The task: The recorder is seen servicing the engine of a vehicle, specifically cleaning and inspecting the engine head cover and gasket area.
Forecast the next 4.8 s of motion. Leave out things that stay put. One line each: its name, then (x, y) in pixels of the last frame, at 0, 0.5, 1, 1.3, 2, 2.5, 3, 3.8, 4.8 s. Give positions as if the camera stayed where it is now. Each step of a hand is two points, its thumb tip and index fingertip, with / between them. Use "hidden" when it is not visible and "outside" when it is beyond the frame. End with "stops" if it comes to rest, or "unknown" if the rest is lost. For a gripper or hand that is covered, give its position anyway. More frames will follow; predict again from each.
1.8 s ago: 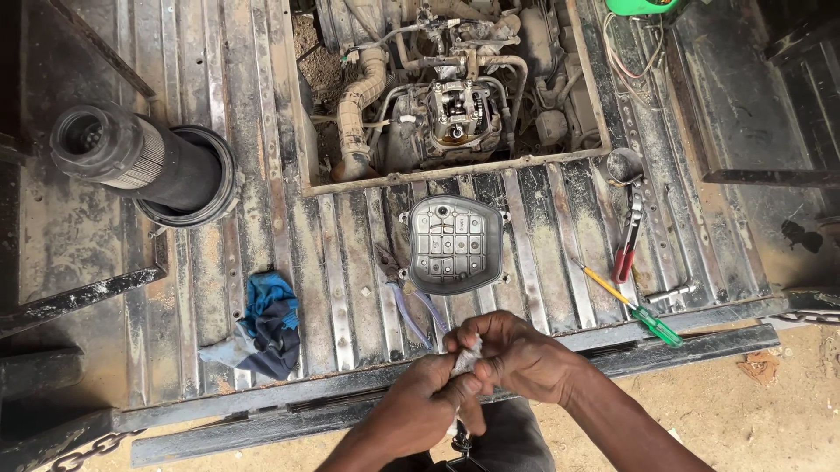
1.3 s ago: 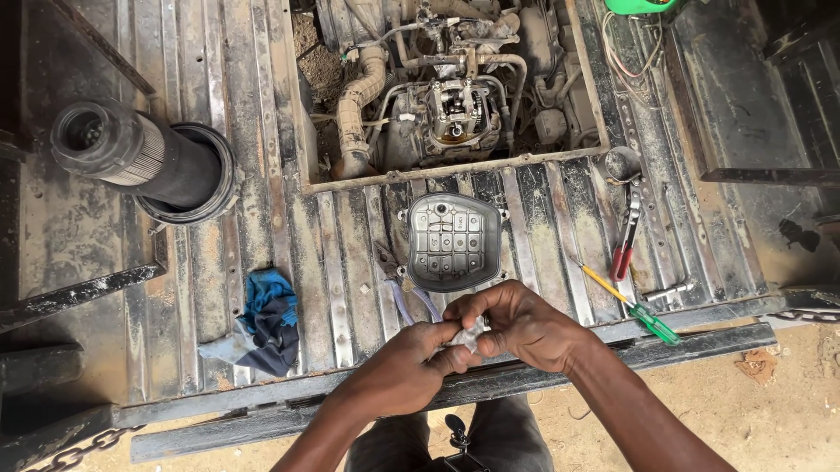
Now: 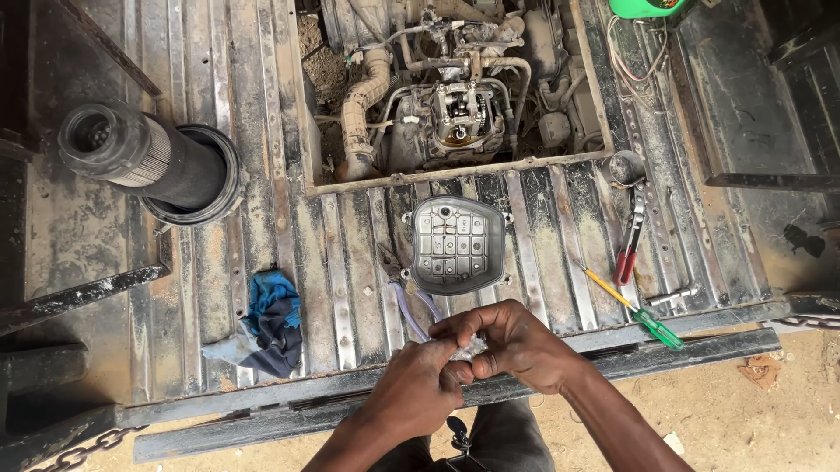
small crumpled sealant tube: (469, 349) (470, 365) (461, 352) (453, 343) (385, 298) (389, 262) stops
left hand: (447, 372)/(462, 345) (464, 393)/(476, 380) (463, 365)/(469, 380) (442, 364)/(441, 359) (396, 321)/(384, 305) (412, 273)/(388, 261) stops
right hand: (469, 374)/(464, 348) (474, 395)/(474, 365) (464, 372)/(473, 342) (466, 366)/(469, 335) (493, 329)/(487, 286) (515, 284)/(509, 216) (513, 304)/(509, 223) (550, 277)/(501, 221) (530, 319)/(494, 263)

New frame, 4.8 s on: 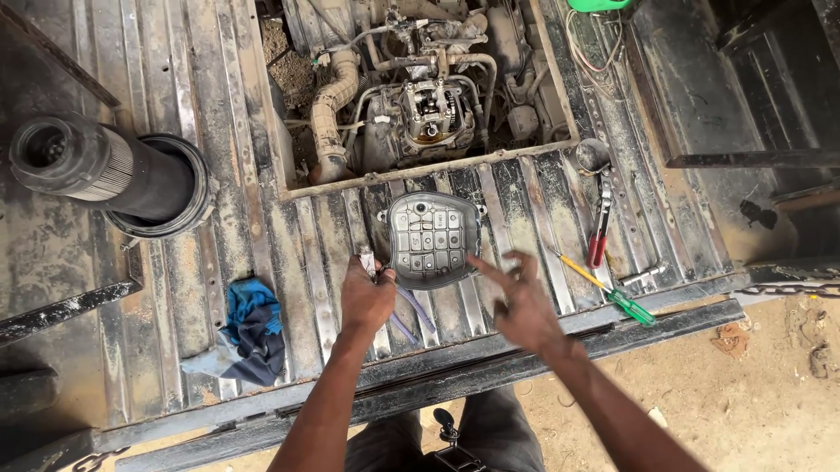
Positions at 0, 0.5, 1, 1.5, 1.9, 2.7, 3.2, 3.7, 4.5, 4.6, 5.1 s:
left hand: (389, 272)/(357, 262) (391, 276)/(371, 270) (395, 275)/(381, 274) stops
right hand: (506, 308)/(468, 256) (521, 282)/(471, 262) (509, 306)/(477, 253) (474, 328)/(469, 260) (458, 345)/(433, 278) (468, 333)/(440, 285) (493, 303)/(471, 254) (448, 330)/(438, 274) (455, 334)/(438, 276) (440, 334)/(424, 278) (533, 269)/(500, 214)

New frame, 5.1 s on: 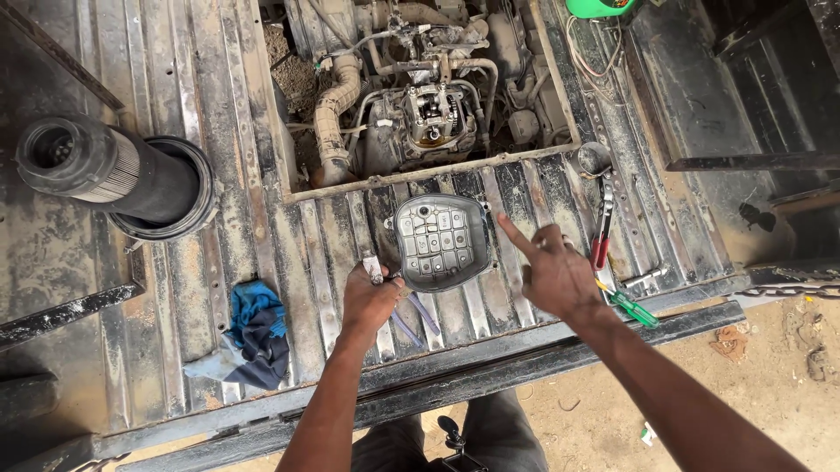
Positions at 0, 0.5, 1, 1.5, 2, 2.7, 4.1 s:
small crumpled sealant tube: (373, 269) (372, 268) (369, 267) (368, 269) (391, 293) (438, 291) (366, 273)
left hand: (400, 280)/(388, 275) (399, 279)/(387, 275) (398, 279)/(384, 277) (397, 280)/(384, 278) (399, 295)/(381, 294) (414, 319)/(422, 294) (396, 288)/(360, 270)
right hand: (536, 269)/(503, 215) (526, 271)/(483, 225) (491, 247)/(458, 192) (515, 232)/(466, 191) (495, 308)/(486, 275) (459, 344)/(448, 282) (451, 261)/(478, 202)

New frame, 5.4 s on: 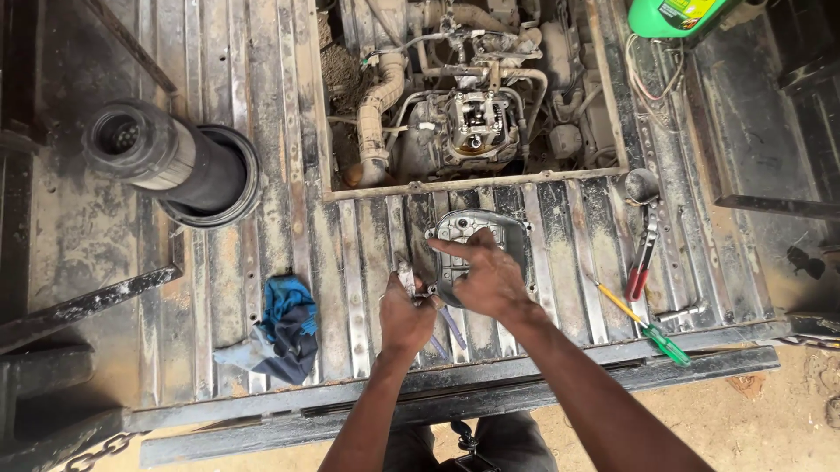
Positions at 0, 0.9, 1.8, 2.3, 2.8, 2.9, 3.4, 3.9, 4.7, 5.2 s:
right hand: (464, 282)/(437, 230) (487, 293)/(437, 249) (474, 303)/(436, 251) (470, 306)/(437, 253) (480, 311)/(442, 264) (484, 318)/(443, 273) (479, 323)/(442, 277) (481, 284)/(433, 254) (494, 333)/(448, 289) (478, 333)/(453, 287)

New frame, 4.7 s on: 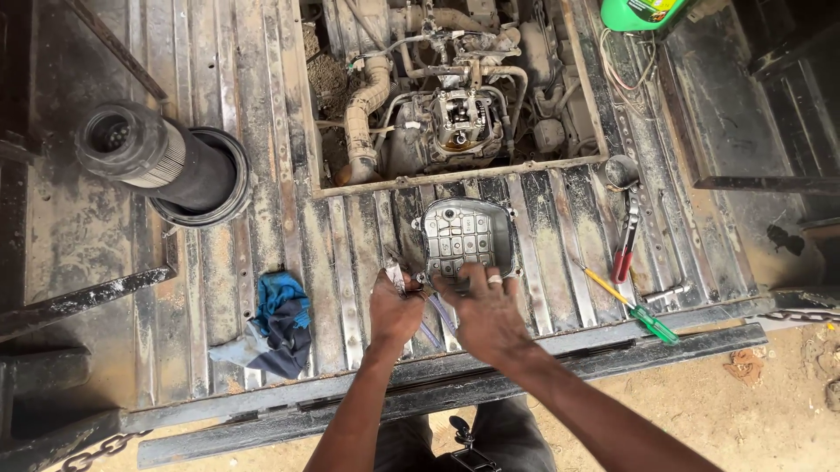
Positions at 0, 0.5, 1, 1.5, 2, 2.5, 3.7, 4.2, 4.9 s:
small crumpled sealant tube: (395, 275) (393, 276) (394, 277) (390, 276) (263, 321) (395, 313) (514, 328) (502, 324) (467, 344)
blue rag: (276, 326) (276, 326) (276, 326) (276, 326) (282, 307) (462, 319) (569, 372) (550, 373) (632, 312)
left hand: (424, 295)/(404, 281) (420, 292)/(410, 284) (421, 292)/(408, 283) (417, 295)/(395, 282) (282, 344)/(258, 331) (442, 323)/(415, 309) (553, 327)/(537, 343) (530, 319)/(525, 326) (501, 348)/(478, 354)
right hand: (483, 319)/(437, 278) (468, 319)/(442, 275) (496, 318)/(460, 276) (512, 305)/(500, 243) (510, 374)/(514, 335) (428, 406)/(430, 325) (544, 370)/(555, 371) (548, 383)/(544, 358) (616, 330)/(634, 319)

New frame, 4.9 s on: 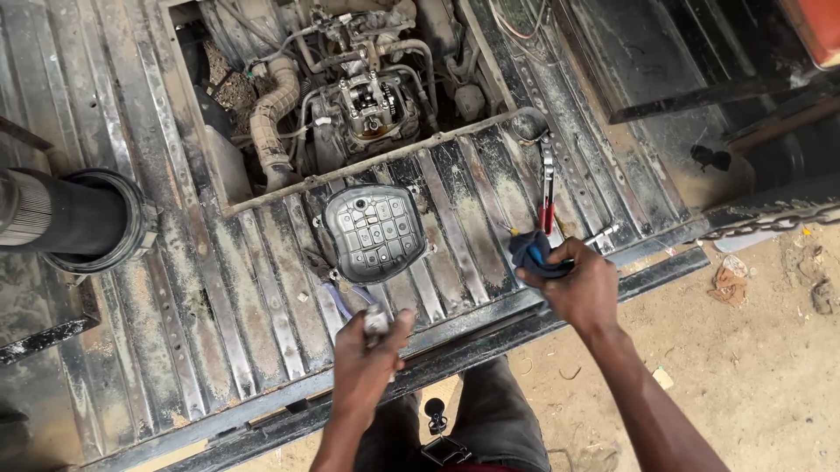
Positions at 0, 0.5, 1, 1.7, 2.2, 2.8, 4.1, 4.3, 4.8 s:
small crumpled sealant tube: (377, 323) (260, 340) (287, 300) (349, 307) (369, 313) (381, 318) (382, 309) (392, 313) (385, 287)
left hand: (404, 319)/(395, 331) (266, 344)/(269, 331) (300, 301)/(282, 293) (374, 313)/(365, 299) (384, 323)/(362, 314) (382, 339)/(369, 323) (376, 338)/(374, 318) (379, 336)/(377, 326) (370, 303)/(369, 299)
right hand: (521, 278)/(537, 263) (466, 269)/(469, 259) (414, 345)/(422, 334) (383, 295)/(378, 281) (386, 310)/(372, 290) (375, 309)/(363, 285) (389, 303)/(410, 319) (394, 300)/(411, 313) (387, 262)/(399, 282)

